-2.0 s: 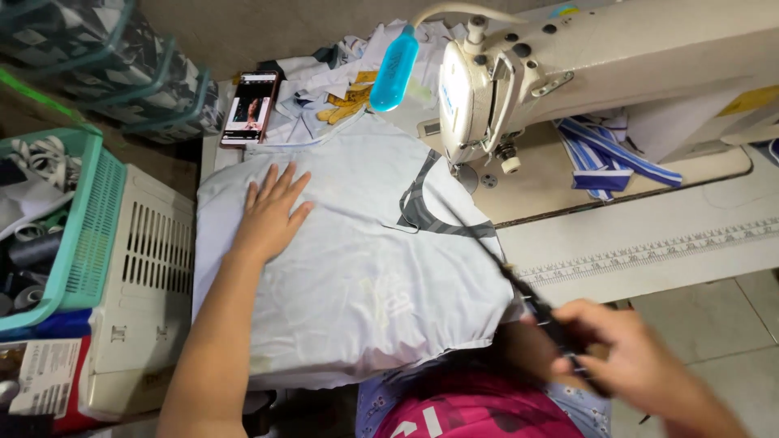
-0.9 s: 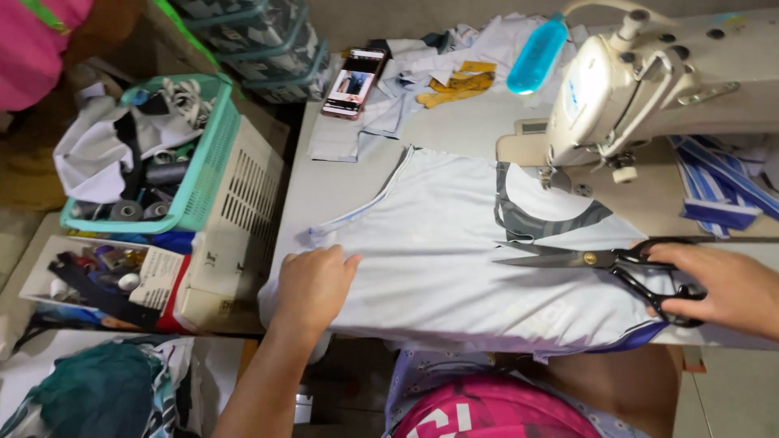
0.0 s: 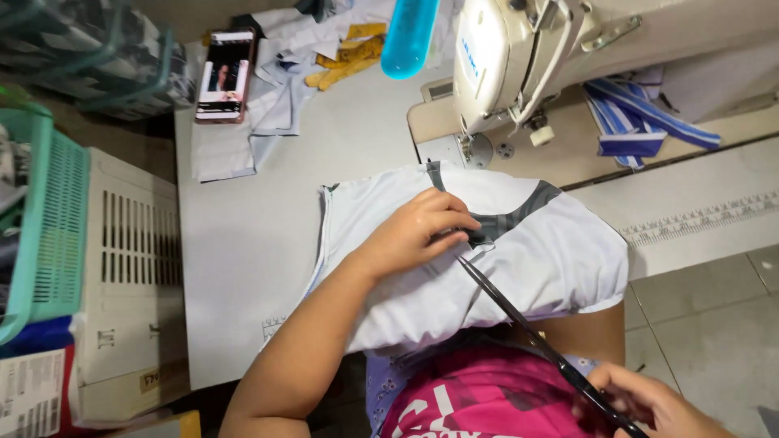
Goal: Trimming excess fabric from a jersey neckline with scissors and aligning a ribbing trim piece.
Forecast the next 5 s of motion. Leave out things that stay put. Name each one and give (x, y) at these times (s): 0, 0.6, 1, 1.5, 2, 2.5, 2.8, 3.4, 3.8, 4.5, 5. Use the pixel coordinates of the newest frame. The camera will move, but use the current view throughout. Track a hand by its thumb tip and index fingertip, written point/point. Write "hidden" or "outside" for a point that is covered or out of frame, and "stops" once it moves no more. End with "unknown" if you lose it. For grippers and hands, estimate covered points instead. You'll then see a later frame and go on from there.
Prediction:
black tailor scissors: (544, 341) (536, 352) (527, 349) (533, 339) (529, 339) (519, 345) (518, 344) (513, 336) (517, 334) (512, 327) (516, 326)
left hand: (465, 235)/(477, 227) (471, 241)/(474, 239) (475, 228)/(479, 227) (461, 219)/(489, 213) (474, 249)/(475, 251) (477, 248)/(477, 254) (471, 245)/(479, 254) (470, 246)/(478, 257) (470, 246)/(479, 260) (477, 251)/(486, 258) (481, 252)/(489, 254)
right hand: outside/(581, 408) outside/(584, 437) outside/(562, 423) outside/(578, 406) outside/(559, 394) (530, 437)/(533, 409) (543, 428)/(536, 419) (535, 417)/(532, 408) (543, 424)/(533, 402) (534, 404)/(532, 397) (544, 414)/(534, 390)

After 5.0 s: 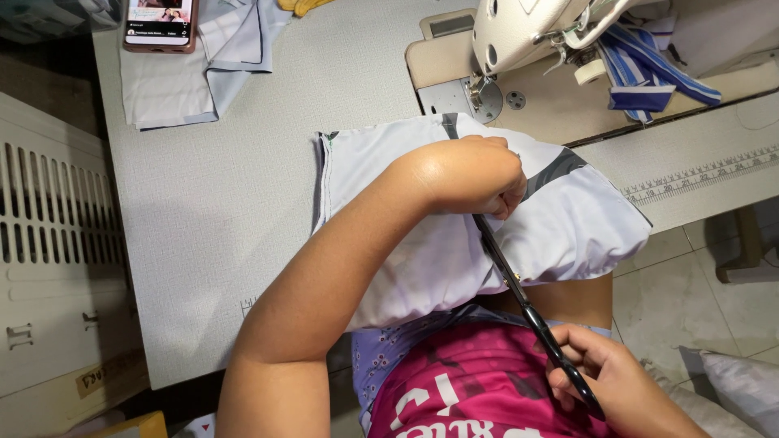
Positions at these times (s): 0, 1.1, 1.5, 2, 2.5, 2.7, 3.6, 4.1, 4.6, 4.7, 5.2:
light grey jersey with dark neckline: (463, 227) (446, 224) (446, 225) (443, 226) stops
black tailor scissors: (517, 290) (507, 264) (502, 258) (489, 247) (489, 246) (485, 240) (479, 237) (474, 228) (475, 226) (475, 226) (470, 217)
left hand: (493, 212)/(498, 215) (399, 127)/(402, 105) (373, 137)/(367, 132) (370, 134)/(366, 131) (362, 128)/(359, 129) (364, 130)/(360, 129) (362, 129)/(359, 130) (377, 137)/(375, 121) (358, 126)/(365, 130) (360, 127)/(370, 131) (367, 126)/(369, 128)
right hand: (550, 375)/(538, 353) (540, 341)/(530, 331) (537, 340)/(526, 329) (516, 309)/(506, 311) (516, 319)/(509, 316) (514, 308)/(503, 306) (500, 302)/(491, 301) (503, 288)/(488, 297) (497, 285)/(487, 295) (495, 285)/(487, 296) (504, 273)/(481, 285)

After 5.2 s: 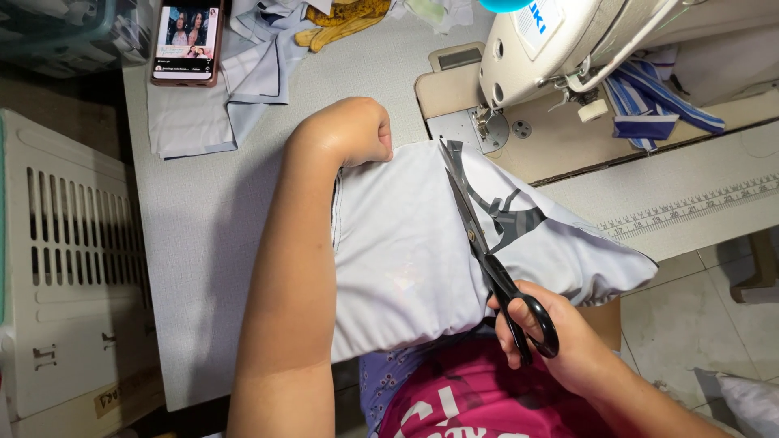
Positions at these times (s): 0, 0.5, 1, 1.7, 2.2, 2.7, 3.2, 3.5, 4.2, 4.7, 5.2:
black tailor scissors: (480, 246) (491, 261) (494, 261) (500, 247) (501, 250) (506, 245) (507, 244) (509, 251) (505, 245) (500, 242) (503, 252)
left hand: (380, 157)/(382, 158) (440, 165)/(438, 158) (452, 153)/(448, 149) (452, 153)/(451, 140) (451, 149)/(450, 143) (450, 152)/(450, 145) (446, 152)/(452, 141) (447, 151)/(451, 142) (447, 149)/(448, 141) (446, 150)/(447, 143) (440, 148)/(440, 145)
right hand: (514, 303)/(491, 312) (519, 328)/(503, 324) (513, 348)/(505, 331) (486, 339)/(515, 315) (508, 341)/(512, 317) (500, 339)/(525, 313) (498, 335)/(533, 295) (500, 342)/(536, 303) (500, 339)/(530, 312) (495, 332)/(516, 308) (523, 324)/(516, 310)

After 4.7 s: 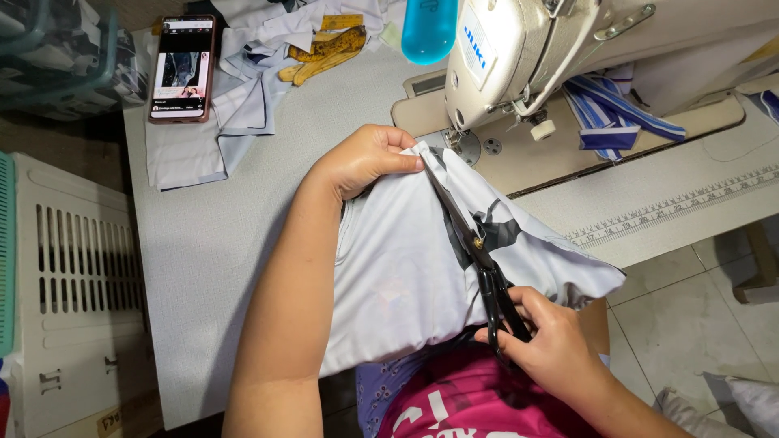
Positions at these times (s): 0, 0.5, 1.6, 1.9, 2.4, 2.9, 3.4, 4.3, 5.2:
light grey jersey with dark neckline: (432, 265) (431, 266) (435, 274) (433, 275) (437, 276) (433, 277) (436, 276) (436, 276) (433, 282)
black tailor scissors: (480, 249) (483, 258) (531, 248) (580, 280) (564, 255) (563, 251) (543, 218) (519, 218) (581, 160)
thin grey fabric offcut strip: hidden hidden hidden (481, 189) (480, 179) (478, 173) (474, 170) (472, 167) (383, 115)
left hand: (422, 166)/(423, 159) (418, 164)/(417, 161) (449, 191)/(434, 192) (453, 182)/(432, 186) (451, 164)/(437, 175) (457, 159)/(447, 167) (463, 158)/(454, 166) (461, 153)/(453, 161) (456, 217)/(454, 194)
right hand: (479, 335)/(499, 312) (505, 327)/(498, 314) (554, 316)/(554, 305) (622, 373)/(612, 340) (619, 329)/(597, 306) (607, 340)/(614, 277) (594, 295)/(589, 245) (573, 285)/(554, 259) (608, 212)/(610, 192)

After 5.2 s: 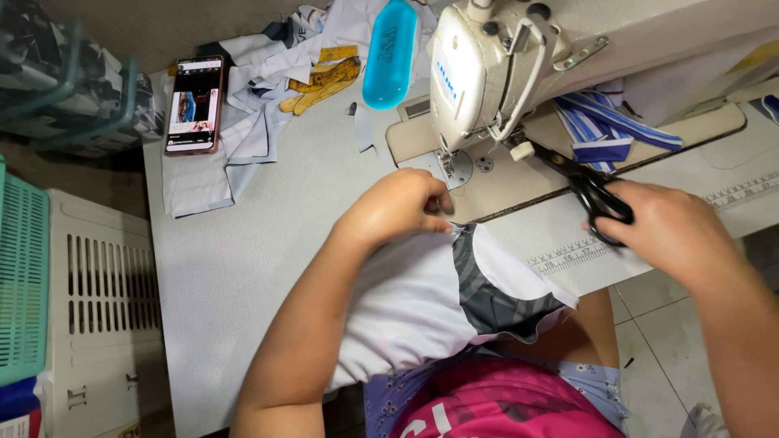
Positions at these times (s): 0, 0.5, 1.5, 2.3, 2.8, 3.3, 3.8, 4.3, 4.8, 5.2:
light grey jersey with dark neckline: (428, 298) (428, 297) (285, 410) (322, 269) (322, 272) (327, 279) (319, 280) (307, 283) (322, 275) (323, 274)
black tailor scissors: (572, 174) (559, 166) (559, 166) (559, 166) (559, 166) (557, 168) (553, 174) (546, 227) (538, 282) (532, 327)
left hand: (449, 234)/(447, 212) (442, 220)/(438, 218) (26, 406)/(42, 356) (363, 124)/(346, 88) (374, 149)/(378, 121) (387, 157)/(383, 134) (390, 159)/(380, 130) (451, 381)/(437, 293) (460, 357)/(478, 303) (462, 351)/(490, 311)
right hand: (602, 224)/(605, 203) (539, 313)/(553, 270) (452, 420)/(462, 406) (465, 278)/(498, 301) (529, 225)/(529, 218) (584, 214)/(586, 171) (579, 211)/(583, 189) unknown

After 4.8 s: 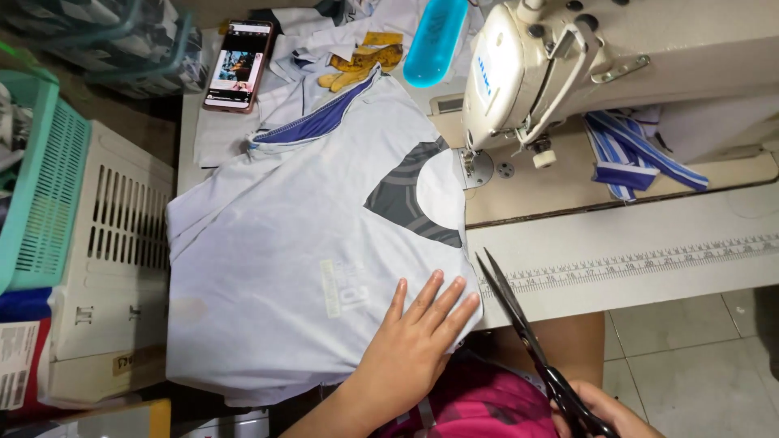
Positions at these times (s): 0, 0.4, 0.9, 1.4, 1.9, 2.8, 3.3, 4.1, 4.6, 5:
light grey jersey with dark neckline: (329, 243) (330, 242) (332, 244) (330, 246) (331, 246) (334, 252) (333, 256) (331, 259) (332, 263) (332, 266)
black tailor scissors: (536, 293) (522, 336) (517, 339) (509, 329) (512, 332) (504, 328) stops
left hand: (446, 348)/(473, 298) (449, 342)/(484, 308) (449, 343)/(490, 319) (453, 346)/(491, 322) (454, 346)/(491, 322) (456, 363)/(492, 339) (454, 369)/(491, 348) (455, 383)/(490, 362) (452, 390)/(487, 369) (453, 395)/(487, 376)

